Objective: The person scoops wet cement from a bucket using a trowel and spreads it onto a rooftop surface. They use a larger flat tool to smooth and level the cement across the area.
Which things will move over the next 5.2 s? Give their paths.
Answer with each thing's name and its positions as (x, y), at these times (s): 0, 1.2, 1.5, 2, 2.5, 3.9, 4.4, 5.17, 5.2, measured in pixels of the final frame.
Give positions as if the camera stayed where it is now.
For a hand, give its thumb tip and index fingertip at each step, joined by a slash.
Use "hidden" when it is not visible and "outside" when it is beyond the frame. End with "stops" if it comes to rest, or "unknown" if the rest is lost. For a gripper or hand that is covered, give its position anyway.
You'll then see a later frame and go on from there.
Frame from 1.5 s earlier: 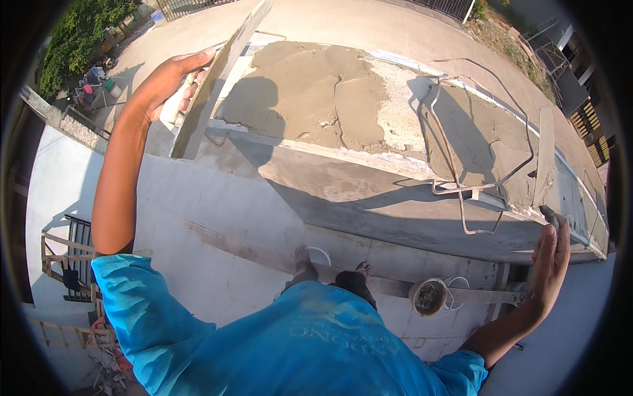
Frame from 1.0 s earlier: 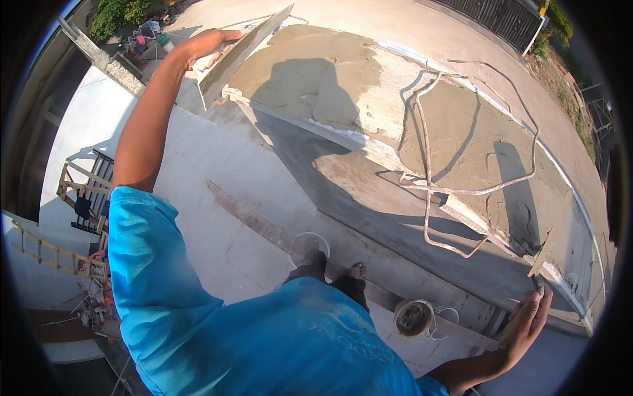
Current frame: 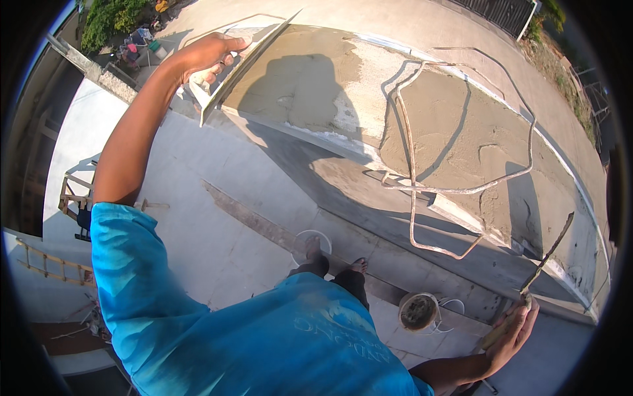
white rectangular plastering float: (242, 64) (308, 61) (260, 34) (229, 8) (221, 51) (175, 156) (172, 160) (260, 153) (263, 159)
wooden-handled cement trowel: (539, 269) (552, 279) (540, 199) (414, 92) outside (285, 56) (345, 87) (540, 337) (538, 348)
left hand: (249, 42)/(240, 57) (307, 11)/(324, 17) (212, 11)/(239, 2) (178, 24)/outside (204, 58)/(236, 37) (165, 165)/(184, 153) (166, 190)/(184, 178) (265, 202)/(289, 182) (269, 206)/(293, 185)
right hand: (528, 307)/(525, 294) (542, 316)/(537, 300) (520, 279)/(531, 268) (443, 167)/(460, 158) (433, 88)/(467, 76) (300, 45)/(321, 63) (380, 85)/(393, 109) (484, 375)/(508, 359) (486, 378)/(508, 365)

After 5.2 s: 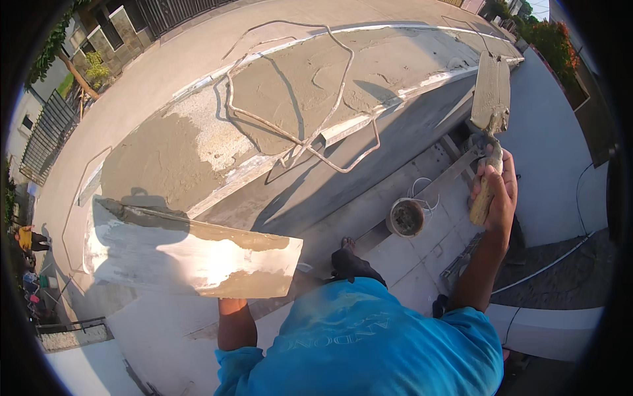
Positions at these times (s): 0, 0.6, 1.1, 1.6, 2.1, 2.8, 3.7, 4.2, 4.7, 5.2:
white rectangular plastering float: (198, 252) (368, 212) (328, 217) (318, 246) (311, 245) (306, 242) (343, 229) (400, 219) (371, 195) (385, 202)
wooden-handled cement trowel: (492, 114) (447, 219) (416, 224) (405, 223) (405, 223) (397, 221) (441, 201) (493, 85) (290, 36) (201, 116)
left hand: (240, 274)/(235, 245) (351, 218)/(350, 206) (324, 220)/(323, 216) (315, 247)/(314, 242) (309, 246)/(308, 241) (304, 241)/(303, 237) (327, 232)/(328, 226) (368, 229)/(372, 217) (335, 211)/(348, 191) (349, 210)/(353, 190)
right hand: (491, 166)/(491, 145) (439, 233)/(443, 234) (415, 237)/(417, 237) (409, 234)/(409, 232) (408, 233)/(408, 232) (395, 222)/(392, 224) (443, 220)/(439, 219) (526, 146)/(500, 129) (377, 70)/(333, 40) (276, 147)/(236, 115)

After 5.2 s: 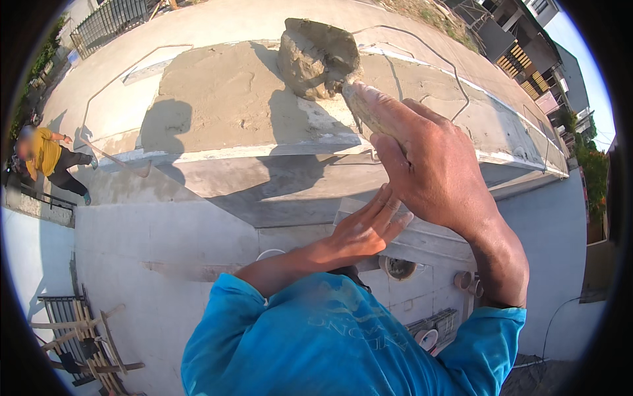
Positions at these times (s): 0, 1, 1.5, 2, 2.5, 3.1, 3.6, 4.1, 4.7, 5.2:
white rectangular plastering float: (420, 238) (442, 234) (448, 232) (396, 222) (230, 160) (225, 22) outside outside (255, 5) outside
wooden-handled cement trowel: (336, 74) (352, 68) (369, 61) (394, 45) (409, 52) (432, 31) (433, 122) outside (396, 21) (438, 89)
left hand: (386, 230)/(399, 213) (415, 220)/(432, 204) (416, 217)/(437, 200) (343, 235)/(361, 223) (215, 204)/(223, 161) (312, 47)/(274, 19) (288, 17)/(248, 9) (338, 26)/(299, 24) (360, 36)/(308, 26) (219, 11)/(206, 8)
right hand: (389, 142)/(367, 95) (423, 142)/(395, 93) (433, 142)/(408, 91) (445, 102)/(430, 67) (466, 114)/(441, 86) (486, 80)/(443, 58) (507, 169)/(452, 151) (373, 122)/(387, 46) (431, 162)/(438, 103) (462, 184)/(478, 146)

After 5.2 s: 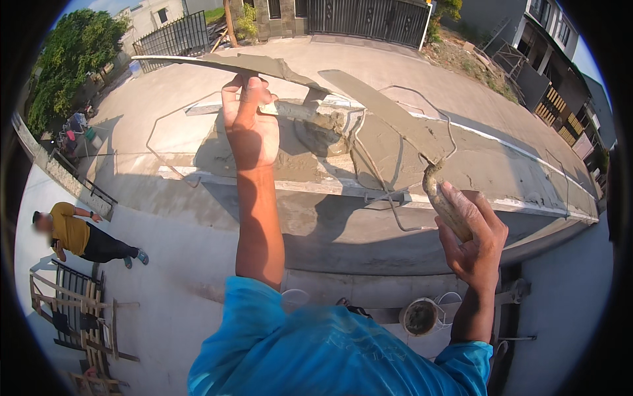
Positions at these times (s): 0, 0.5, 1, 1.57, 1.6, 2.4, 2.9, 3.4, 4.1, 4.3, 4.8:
white rectangular plastering float: (237, 67) (249, 59) (300, 115) (225, 131) (223, 124) (228, 65) (205, 67) (236, 39) (243, 85) hidden hidden
wooden-handled cement trowel: (410, 139) (380, 158) (380, 55) (370, 96) (371, 90) (353, 81) (330, 153) (311, 84) (322, 134) (342, 136) (400, 143)
left hand: (253, 84)/(247, 78) (217, 68)/(242, 44) (265, 114)/(284, 96) (191, 135)/(207, 116) (193, 129)/(210, 109) (239, 82)/(235, 70) (238, 77)/(228, 79) (300, 79)/(278, 72) (301, 128)/(289, 109) (350, 183)/(347, 163) (354, 200)/(356, 183)
right hand: (441, 222)/(441, 183) (430, 215)/(425, 184) (407, 156)/(416, 107) (412, 159)/(410, 123) (412, 158)/(410, 122) (394, 134)/(370, 121) (393, 192)/(361, 186) (309, 182)/(323, 148) (325, 224)/(330, 198) (334, 189)/(345, 172) (357, 149)/(369, 134)

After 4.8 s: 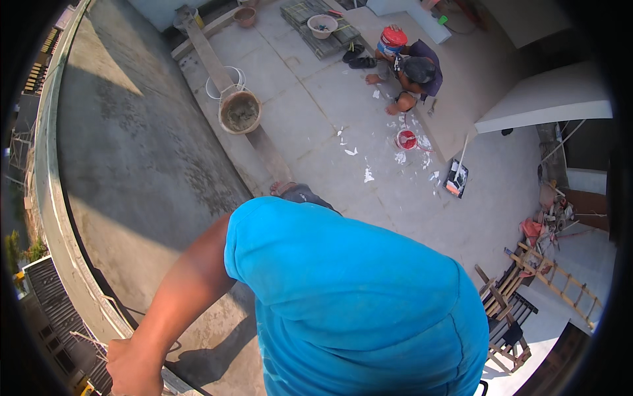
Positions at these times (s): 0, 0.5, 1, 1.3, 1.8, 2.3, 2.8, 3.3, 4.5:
white rectangular plastering float: hidden hidden hidden hidden outside outside (38, 249) (68, 267) (45, 271)
wooden-handled cement trowel: (111, 381) (77, 354) (236, 124) (238, 117) (233, 124) (229, 132) stops
bent rebar clamp: (92, 384) (92, 384) (92, 384) (92, 384) (92, 384) (92, 384) (92, 384) (89, 372) (80, 352)
left hand: (172, 337)/(163, 340) (195, 369)/(189, 370) (216, 390)/(213, 392) (216, 394)/(214, 395) outside outside (172, 357)/(165, 365) (128, 352)/(123, 354) (118, 350)/(109, 351)
right hand: (150, 394)/(136, 386) (116, 355)/(100, 340) (238, 131)/(242, 132) (243, 124)/(247, 124) (175, 140)/(176, 140) (190, 377)/(155, 395) (75, 265)/(57, 232) (144, 311)/(118, 300) (111, 303)/(86, 283)

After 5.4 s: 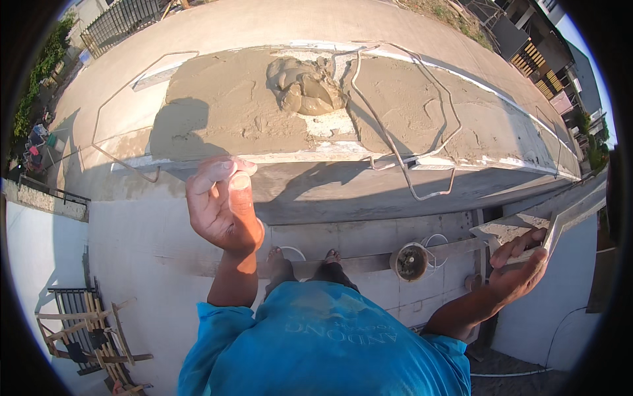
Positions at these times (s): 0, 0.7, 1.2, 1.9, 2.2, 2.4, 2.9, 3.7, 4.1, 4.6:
white rectangular plastering float: (549, 213) (502, 201) (567, 185) (539, 159) (529, 165) (527, 169) (560, 195) (357, 103) (344, 111) (294, 106)
bent rebar clamp: (354, 85) (354, 85) (437, 80) (507, 120) stops
left hand: (240, 179)/(224, 165) (394, 249)/(397, 192) (452, 190)/(450, 155) (484, 217)/(487, 192) (442, 231)/(449, 215) (427, 235)/(435, 220) (337, 241)/(346, 231) (235, 208)/(238, 205) (194, 197)/(182, 188) (215, 185)/(193, 172)
right hand: (549, 253)/(533, 224) (588, 191)/(532, 141) (535, 211)/(545, 207) (499, 176)/(514, 184) (490, 179)/(502, 190) (490, 180)/(500, 191) (545, 212)/(546, 213) (359, 88)/(383, 98) (361, 78)/(363, 102) (293, 87)/(320, 82)

